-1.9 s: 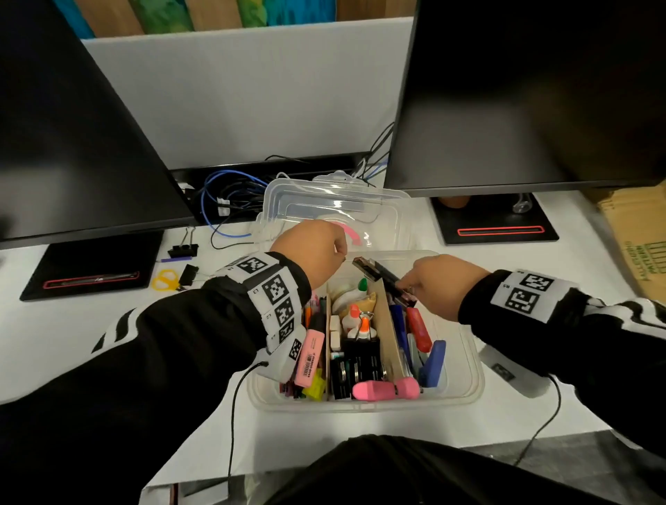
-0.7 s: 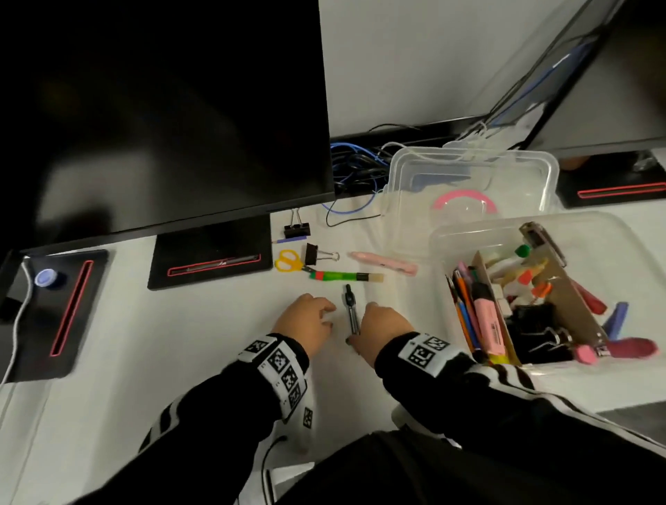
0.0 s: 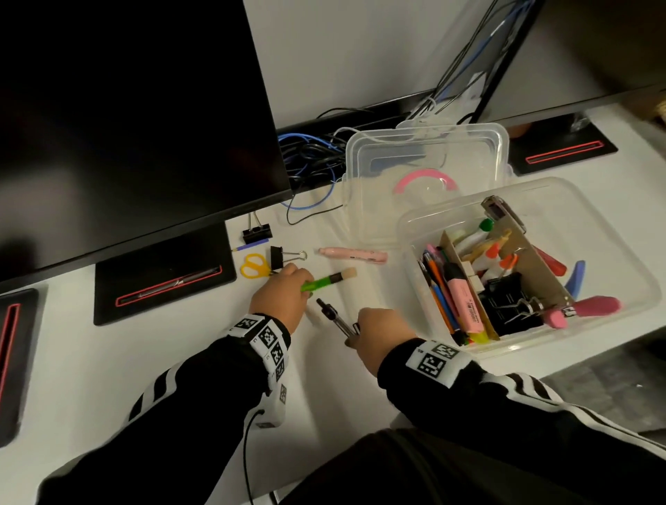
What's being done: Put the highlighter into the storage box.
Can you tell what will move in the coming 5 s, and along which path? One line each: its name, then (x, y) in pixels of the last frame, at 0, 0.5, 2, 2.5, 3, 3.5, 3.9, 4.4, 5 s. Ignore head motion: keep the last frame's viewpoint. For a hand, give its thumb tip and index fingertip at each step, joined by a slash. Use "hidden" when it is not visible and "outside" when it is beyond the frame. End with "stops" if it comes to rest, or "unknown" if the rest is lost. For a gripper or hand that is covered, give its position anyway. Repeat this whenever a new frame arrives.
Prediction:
black and silver drawing compass: (337, 321) (451, 253) hidden hidden hidden hidden hidden hidden hidden
green-handled paintbrush: (323, 282) (323, 269) (452, 215) (442, 260) (434, 297) (429, 293) (435, 292) (423, 280) (421, 295)
left hand: (308, 287)/(311, 280) (315, 277)/(314, 274) (466, 203)/(479, 173) (407, 237)/(419, 220) (406, 238)/(416, 229) stops
right hand: (346, 337)/(361, 330) (464, 262)/(491, 269) (474, 220)/(475, 213) (457, 253)/(469, 261) (439, 274)/(455, 283) (431, 265)/(446, 273) (434, 256)/(442, 255) (431, 251)/(436, 244) (426, 289)/(445, 295)

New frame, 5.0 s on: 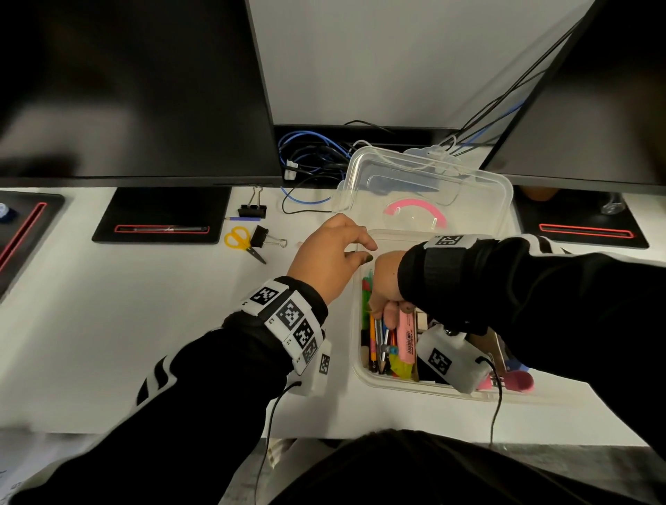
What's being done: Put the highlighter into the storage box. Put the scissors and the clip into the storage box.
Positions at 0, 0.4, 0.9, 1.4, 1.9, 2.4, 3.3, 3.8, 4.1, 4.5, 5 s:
slim pale pink highlighter: hidden (333, 261) (317, 253) (306, 248) (298, 265) (280, 297) (410, 300) (401, 305) (399, 318) (391, 329) (388, 325)
small blue pencil lead tube: (245, 219) (245, 219) (245, 219) (251, 235) (257, 252) (263, 269) hidden hidden hidden hidden hidden
small yellow-handled scissors: (245, 244) (245, 244) (245, 244) (245, 244) (264, 253) (272, 301) (276, 323) stops
black binder clip: (252, 210) (252, 210) (252, 210) (249, 208) (260, 214) (262, 259) (278, 279) stops
black binder clip: (259, 236) (259, 236) (259, 236) (258, 237) (264, 240) (264, 284) (266, 306) stops
left hand: (366, 252)/(375, 248) (312, 239)/(334, 228) (230, 253)/(252, 232) (259, 248)/(270, 222) (266, 250)/(280, 222) (269, 289)/(285, 266) (274, 315)/(286, 299) (274, 317)/(286, 300) (273, 317)/(287, 299) (273, 318)/(286, 299) (272, 316)/(284, 293)
right hand: (368, 308)/(379, 318) (374, 272)/(384, 284) (279, 237)/(285, 240) (307, 258)/(315, 255) (302, 268)/(316, 261) (289, 292)/(303, 290) (409, 286)/(401, 262) (401, 281)/(404, 286) (391, 300)/(400, 300) (392, 318)/(402, 314) (389, 308)/(406, 306)

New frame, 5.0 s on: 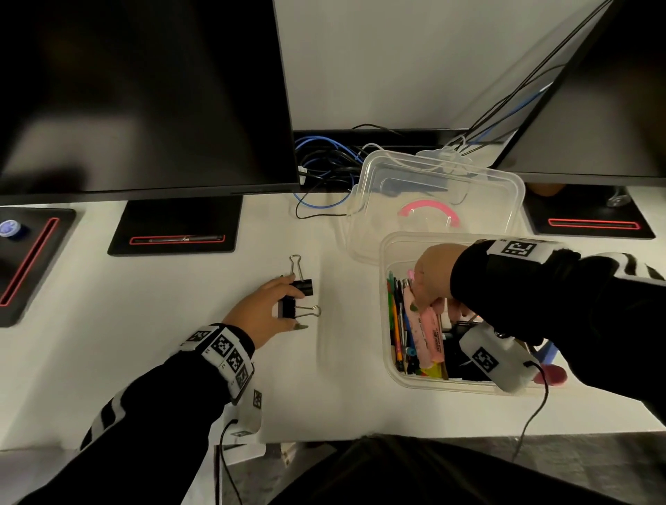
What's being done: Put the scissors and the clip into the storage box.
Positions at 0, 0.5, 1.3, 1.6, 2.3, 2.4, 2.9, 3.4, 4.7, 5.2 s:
small blue pencil lead tube: hidden (276, 298) (294, 273) (362, 201) hidden hidden hidden hidden hidden hidden
small yellow-handled scissors: (298, 327) (298, 327) (298, 327) (280, 335) (264, 325) (270, 310) (392, 245) (458, 248) (446, 271) (434, 282)
left hand: (295, 322)/(305, 298) (264, 303)/(266, 296) (276, 271)/(285, 260) (265, 341)/(274, 313) (255, 338)/(260, 324) (262, 323)/(267, 309) (402, 259)/(400, 247) (415, 270)/(422, 257) (426, 271)/(445, 270) (428, 273)/(435, 268)
right hand: (415, 309)/(430, 306) (298, 289)/(300, 285) (300, 284)/(303, 282) (358, 215)/(362, 224) (394, 324)/(411, 323) (394, 318)/(415, 316) (441, 229)/(432, 223) (501, 222)/(494, 224) (483, 238)/(483, 238) (458, 254)/(454, 256)

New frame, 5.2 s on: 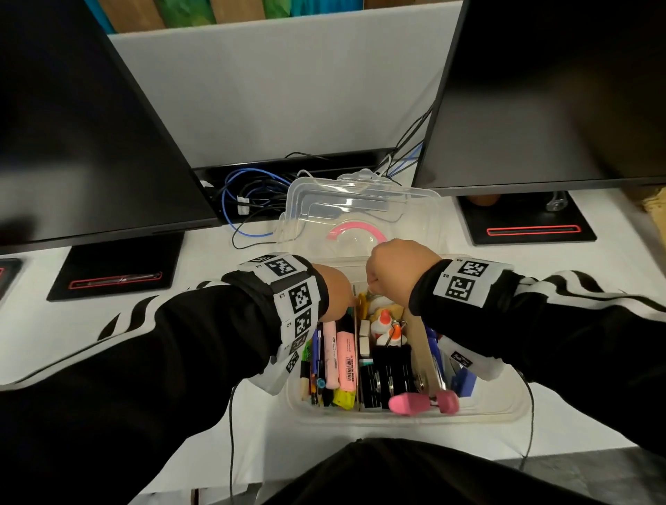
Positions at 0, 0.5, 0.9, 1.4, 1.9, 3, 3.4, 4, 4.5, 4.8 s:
black binder clip: (224, 316) (224, 316) (224, 316) (226, 320) (224, 336) (213, 288) (294, 302) (362, 349) (376, 354) (381, 344)
black binder clip: (237, 347) (237, 347) (237, 347) (237, 347) (231, 362) (197, 415) (399, 333) (389, 359) (400, 361) (402, 361)
left hand: (339, 300)/(356, 291) (327, 296)/(335, 288) (245, 251)/(263, 254) (228, 331)/(239, 313) (225, 341)/(228, 326) (221, 304)/(213, 289) (286, 312)/(301, 296) (360, 351)/(382, 333) (351, 355)/(364, 361) (358, 341)/(370, 345)
right hand: (371, 277)/(372, 278) (366, 283)/(379, 292) (358, 271)/(373, 274) (204, 338)/(215, 331) (232, 369)/(239, 351) (183, 404)/(208, 393) (413, 300)/(394, 305) (410, 353)/(431, 364) (426, 357)/(401, 362) (411, 315)/(386, 305)

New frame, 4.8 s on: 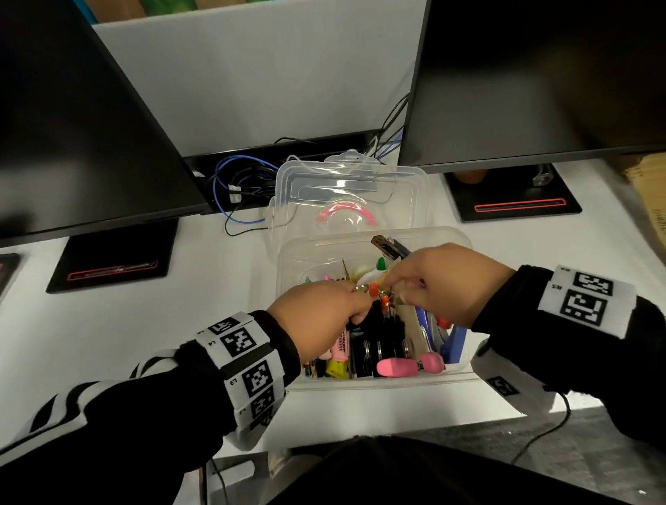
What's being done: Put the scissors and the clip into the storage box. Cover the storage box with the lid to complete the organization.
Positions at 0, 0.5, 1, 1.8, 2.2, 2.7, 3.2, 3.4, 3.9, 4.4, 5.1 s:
black binder clip: (369, 315) (371, 316) (377, 326) (382, 328) (335, 322) (335, 322) (335, 322) (335, 322) (335, 322) (335, 322) hidden
clear lid with pink handle: (350, 207) (350, 207) (350, 207) (350, 207) (350, 207) (350, 207) (350, 207) (318, 207) (322, 205) (312, 209) (319, 292)
clear plastic storage box: (381, 309) (381, 309) (381, 309) (381, 309) (381, 309) (372, 309) (332, 307) (334, 307) (332, 321) stops
left hand: (346, 311)/(358, 315) (360, 309)/(388, 305) (340, 313)/(377, 296) (335, 322)/(377, 320) (307, 287)/(326, 264) (273, 308)/(282, 273) (236, 304)/(249, 267) (235, 304)/(245, 266) (235, 304)/(242, 264) (234, 304)/(238, 270) (181, 269)/(227, 279)
right hand: (396, 284)/(372, 276) (373, 288)/(355, 282) (393, 306)/(376, 306) (405, 307)/(381, 307) (462, 243)/(463, 236) (453, 266)/(468, 284) (396, 212)/(394, 222) (385, 224)/(390, 216) (387, 230)/(382, 226) (395, 214)/(383, 210) (417, 297)/(422, 303)

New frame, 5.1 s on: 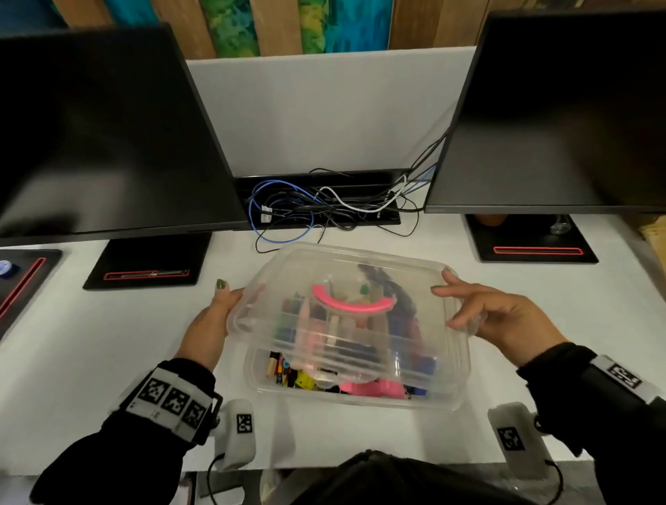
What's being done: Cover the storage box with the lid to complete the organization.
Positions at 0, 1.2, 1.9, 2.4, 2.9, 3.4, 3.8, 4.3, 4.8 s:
clear lid with pink handle: (352, 312) (360, 341) (348, 335) (368, 334) (358, 324) (356, 313) (355, 295) (357, 287) (357, 265)
left hand: (224, 278)/(263, 292) (278, 320)/(256, 281) (274, 315)/(244, 276) (294, 320)/(260, 276) (286, 318)/(254, 277) (272, 298)/(255, 257) (230, 294)/(250, 255) (268, 284)/(267, 260) (274, 275)/(268, 255)
right hand: (445, 326)/(449, 332) (437, 323)/(425, 293) (422, 315)/(411, 285) (439, 309)/(434, 275) (418, 308)/(418, 269) (429, 287)/(424, 255) (455, 273)/(437, 246) (449, 277)/(441, 251) (401, 378)/(387, 354)

